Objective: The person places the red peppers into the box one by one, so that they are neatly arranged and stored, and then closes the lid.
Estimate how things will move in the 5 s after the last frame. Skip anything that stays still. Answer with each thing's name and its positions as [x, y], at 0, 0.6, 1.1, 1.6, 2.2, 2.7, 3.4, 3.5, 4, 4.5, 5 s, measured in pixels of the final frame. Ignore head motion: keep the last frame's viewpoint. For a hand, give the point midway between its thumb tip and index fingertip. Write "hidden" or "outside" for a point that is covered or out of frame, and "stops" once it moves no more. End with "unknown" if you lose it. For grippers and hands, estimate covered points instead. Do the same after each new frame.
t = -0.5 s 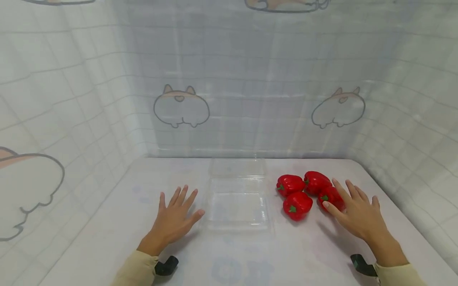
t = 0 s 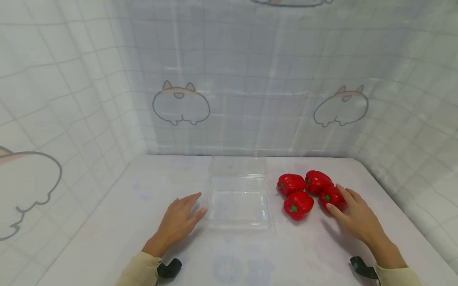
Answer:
red bell pepper: [332, 199] [332, 199] [332, 199] [335, 198] [336, 198] [336, 198] [336, 199] [336, 199] [339, 194] [331, 181] [317, 171]
right hand: [328, 199] [330, 201] [332, 201] [331, 200] [333, 202] [334, 201] [335, 203] [335, 202] [341, 191] [334, 178] [320, 169]

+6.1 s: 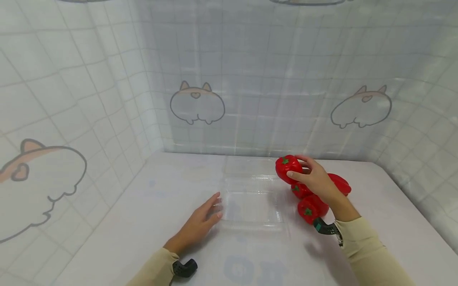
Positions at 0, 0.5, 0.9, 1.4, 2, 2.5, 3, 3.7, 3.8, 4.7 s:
red bell pepper: [289, 169] [276, 173] [265, 177] [256, 184] [247, 190] [244, 193] [241, 195] stops
right hand: [287, 165] [272, 169] [260, 174] [252, 182] [240, 189] [237, 193] [234, 195] [236, 193] [236, 193] [240, 190]

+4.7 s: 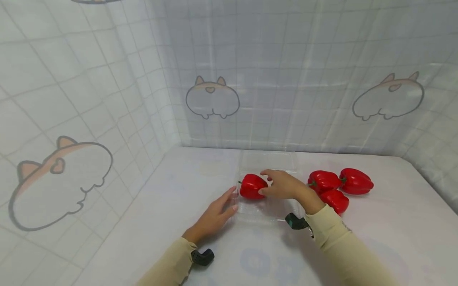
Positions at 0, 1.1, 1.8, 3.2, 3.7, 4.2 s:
right hand: [254, 185] [320, 176] [341, 188] [339, 200] [337, 202] [335, 201]

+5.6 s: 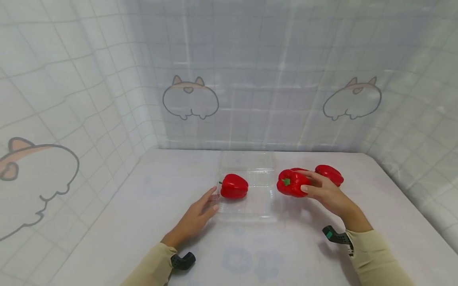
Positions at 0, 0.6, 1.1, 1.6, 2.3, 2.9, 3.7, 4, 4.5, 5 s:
red bell pepper: [293, 184] [284, 178] [278, 174] [276, 175] [271, 173] [267, 178] [264, 181] stops
right hand: [293, 182] [285, 177] [278, 173] [273, 175] [267, 173] [261, 179] [258, 182] stops

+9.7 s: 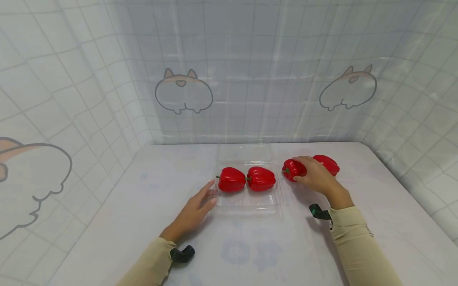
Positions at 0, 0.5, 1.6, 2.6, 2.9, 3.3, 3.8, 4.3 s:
red bell pepper: [295, 169] [294, 165] [285, 157] [271, 161] [268, 163] [265, 164] [257, 167] [245, 175]
right hand: [289, 170] [289, 165] [286, 152] [271, 155] [268, 156] [264, 158] [254, 164] [241, 174]

